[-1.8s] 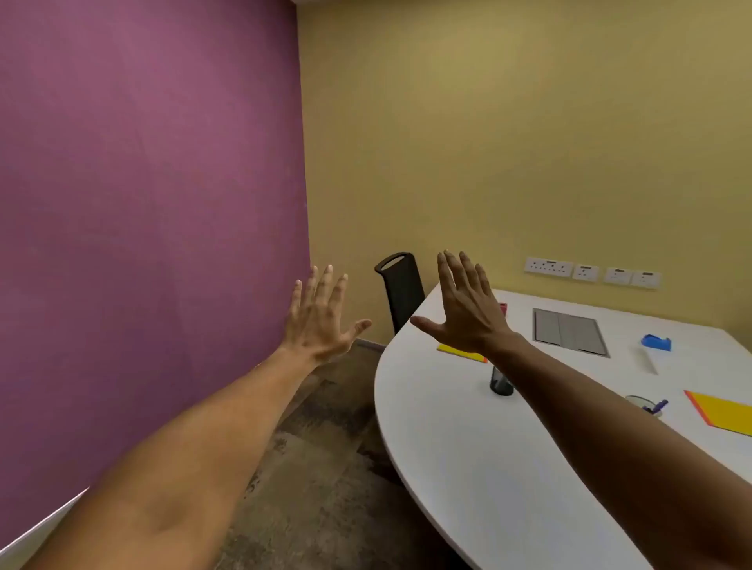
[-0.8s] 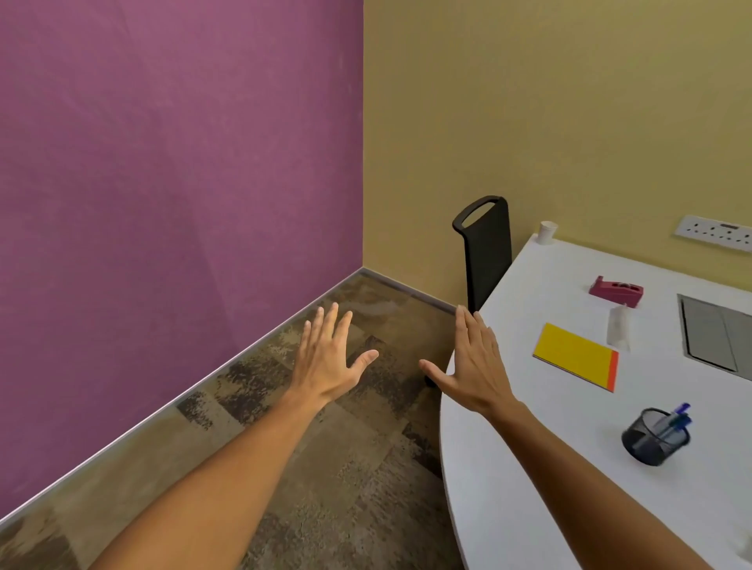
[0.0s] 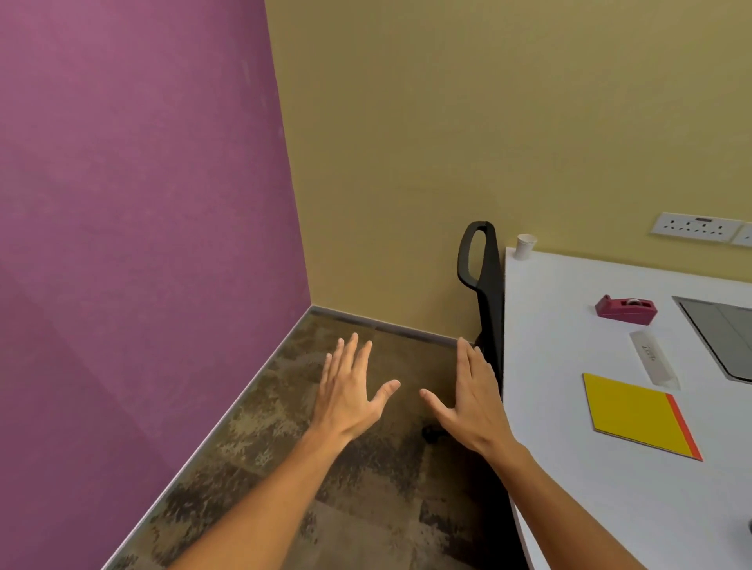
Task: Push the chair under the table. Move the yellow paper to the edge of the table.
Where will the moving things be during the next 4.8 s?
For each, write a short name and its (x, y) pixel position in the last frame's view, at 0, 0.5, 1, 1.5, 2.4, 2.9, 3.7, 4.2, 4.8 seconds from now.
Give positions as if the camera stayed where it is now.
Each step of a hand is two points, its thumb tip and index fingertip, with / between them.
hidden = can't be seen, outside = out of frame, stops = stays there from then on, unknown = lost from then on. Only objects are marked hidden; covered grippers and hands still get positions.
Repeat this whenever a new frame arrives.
yellow notepad with red binding: (639, 415) (639, 415) (639, 415) (639, 415) (639, 415) (639, 415) (638, 418) (634, 417) (647, 379)
left hand: (396, 379)/(367, 336) (473, 334)/(460, 303) (534, 319)/(534, 295) (562, 339)/(572, 319) (628, 369)/(633, 351) (621, 386)/(624, 369) (612, 400)/(609, 385) (611, 390)/(607, 390) (627, 345)/(629, 348)
right hand: (421, 387)/(457, 338) (481, 324)/(519, 297) (536, 326)/(583, 319) (560, 349)/(613, 360) (623, 378)/(680, 397) (624, 396)/(680, 422) (599, 402)/(656, 434) (602, 404)/(657, 438) (641, 395)/(650, 398)

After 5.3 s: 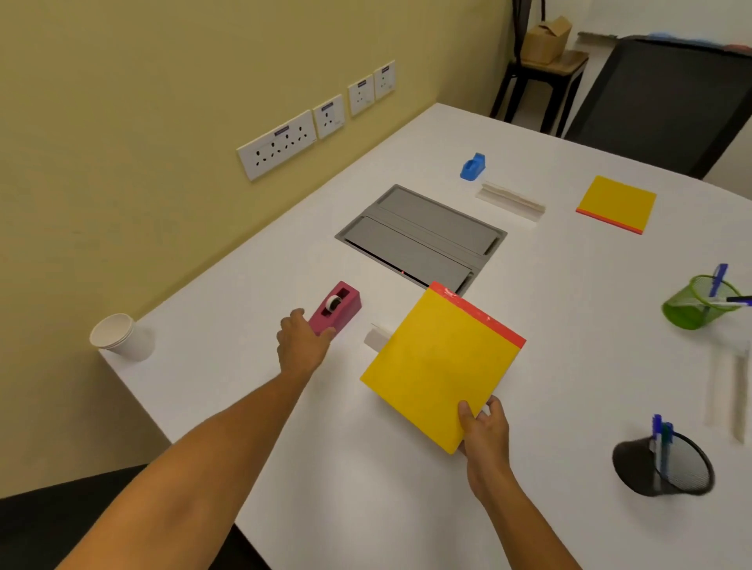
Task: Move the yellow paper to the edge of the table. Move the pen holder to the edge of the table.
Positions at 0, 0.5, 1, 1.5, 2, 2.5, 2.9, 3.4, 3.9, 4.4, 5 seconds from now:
yellow notepad with red binding: (443, 365) (414, 318) (383, 281) (368, 272) (364, 272) (358, 253) (353, 235) (334, 217) (319, 215) stops
pink tape dispenser: (335, 309) (342, 305) (300, 281) (259, 270) (254, 265) stops
left hand: (334, 330)/(303, 313) (346, 324)/(325, 305) (310, 276)/(291, 278) (269, 259)/(240, 267) (259, 243)/(235, 261) (267, 297)/(242, 299) (287, 288)/(241, 292) (287, 288)/(240, 290) (286, 289)/(239, 291) (287, 287)/(239, 291) (301, 314)/(267, 300)
right hand: (462, 400)/(471, 387) (430, 342)/(440, 334) (397, 298)/(402, 292) (379, 287)/(387, 281) (375, 286)/(383, 281) (369, 268)/(372, 263) (363, 247)/(365, 244) (342, 235)/(348, 226) (332, 225)/(337, 223) (334, 223)/(340, 221) (346, 272)/(348, 253)

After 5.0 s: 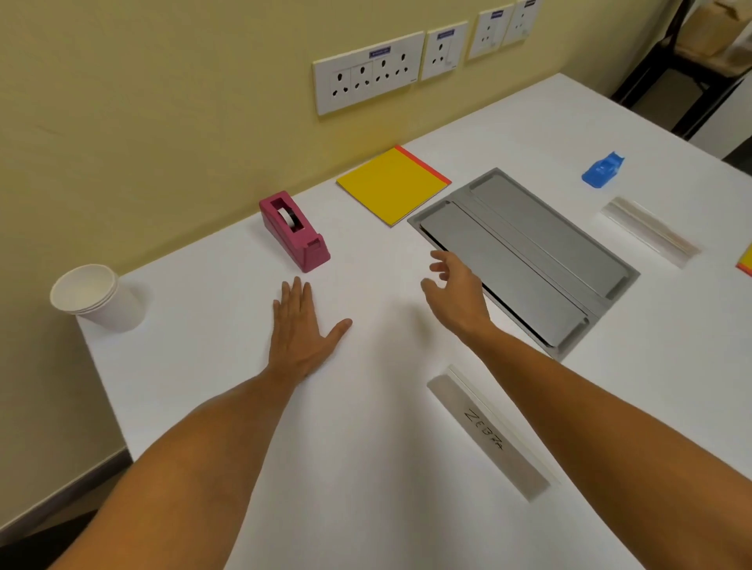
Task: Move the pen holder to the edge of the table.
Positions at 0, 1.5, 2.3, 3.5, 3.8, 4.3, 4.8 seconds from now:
black mesh pen holder: hidden outside outside outside outside outside (667, 542)
left hand: (350, 323)/(305, 288) outside outside outside outside outside/(588, 563) outside/(653, 484)
right hand: (430, 284)/(437, 256) outside outside outside outside outside/(615, 550) outside

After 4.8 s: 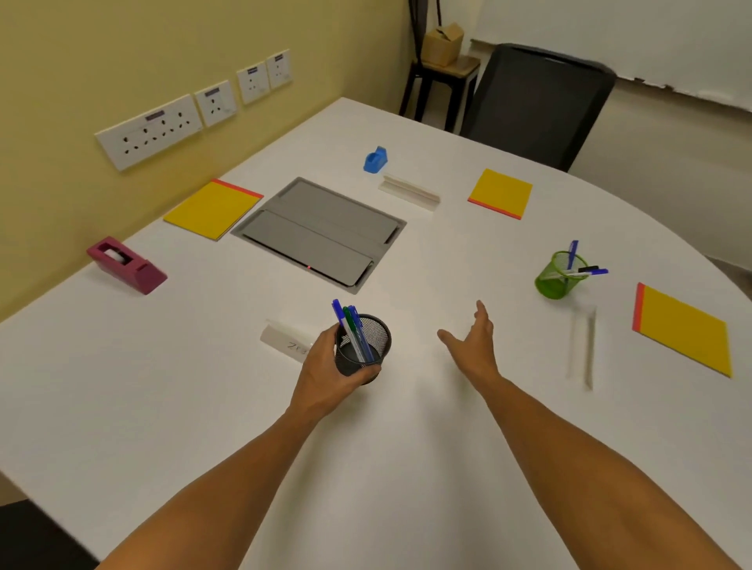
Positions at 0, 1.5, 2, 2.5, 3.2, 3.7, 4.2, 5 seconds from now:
black mesh pen holder: (361, 348) (416, 272) (346, 253) (192, 252) (146, 230) (145, 227) (133, 228) (133, 228)
green mesh pen holder: (560, 275) (552, 268) (429, 245) (278, 237) (195, 246) (182, 242) stops
left hand: (383, 367)/(354, 323) (423, 291)/(395, 265) (356, 270)/(324, 248) (225, 266)/(178, 252) (174, 228)/(138, 225) (168, 231)/(135, 223) (138, 243)/(108, 227) (250, 290)/(228, 257)
right hand: (443, 329)/(482, 304) (534, 263)/(567, 271) (408, 250)/(437, 241) (268, 250)/(290, 231) (185, 258)/(211, 238) (171, 252)/(201, 233) (189, 266)/(219, 233) (309, 339)/(330, 303)

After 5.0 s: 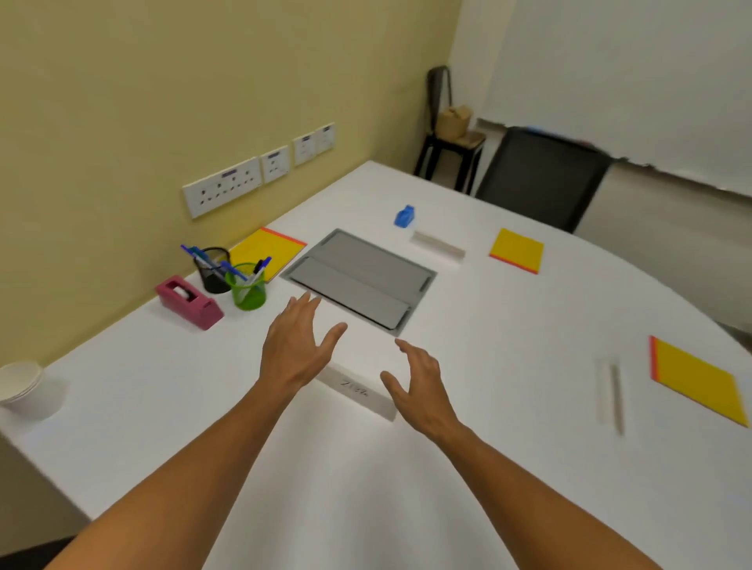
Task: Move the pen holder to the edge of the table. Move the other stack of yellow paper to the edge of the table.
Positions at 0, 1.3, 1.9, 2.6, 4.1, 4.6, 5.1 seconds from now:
left hand: (346, 327)/(320, 298) outside outside outside outside outside (739, 308)/(740, 325)
right hand: (389, 373)/(404, 342) outside outside outside outside outside (702, 241)/(682, 230)

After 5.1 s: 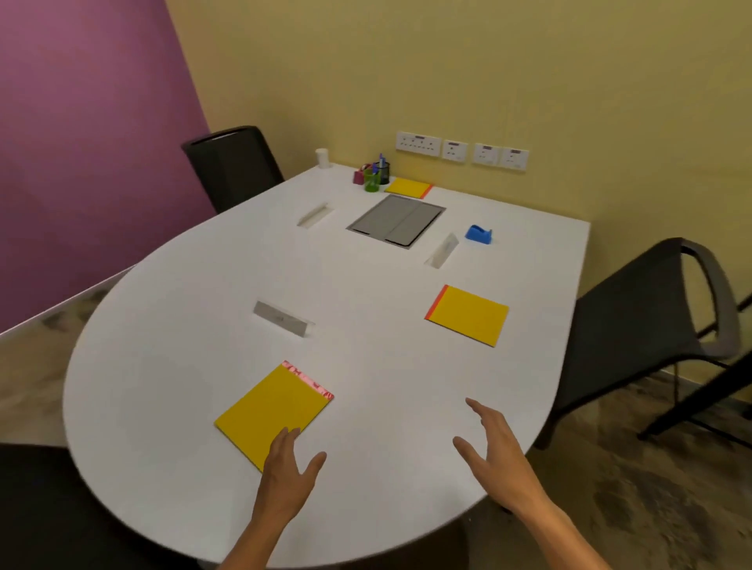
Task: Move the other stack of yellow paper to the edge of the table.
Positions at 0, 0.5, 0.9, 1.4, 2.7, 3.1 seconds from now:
yellow notepad with red binding: (274, 413) (274, 413) (275, 419) (280, 434) (565, 306) (691, 259)
left hand: (321, 454)/(295, 427) (305, 426)/(270, 412) (284, 401)/(247, 386) (285, 413)/(251, 404) (534, 296)/(528, 293) (680, 248)/(649, 241)
right hand: (453, 436)/(466, 398) (413, 399)/(415, 369) (358, 406)/(356, 384) (355, 412)/(353, 395) (618, 300)/(613, 286) (746, 257)/(738, 241)

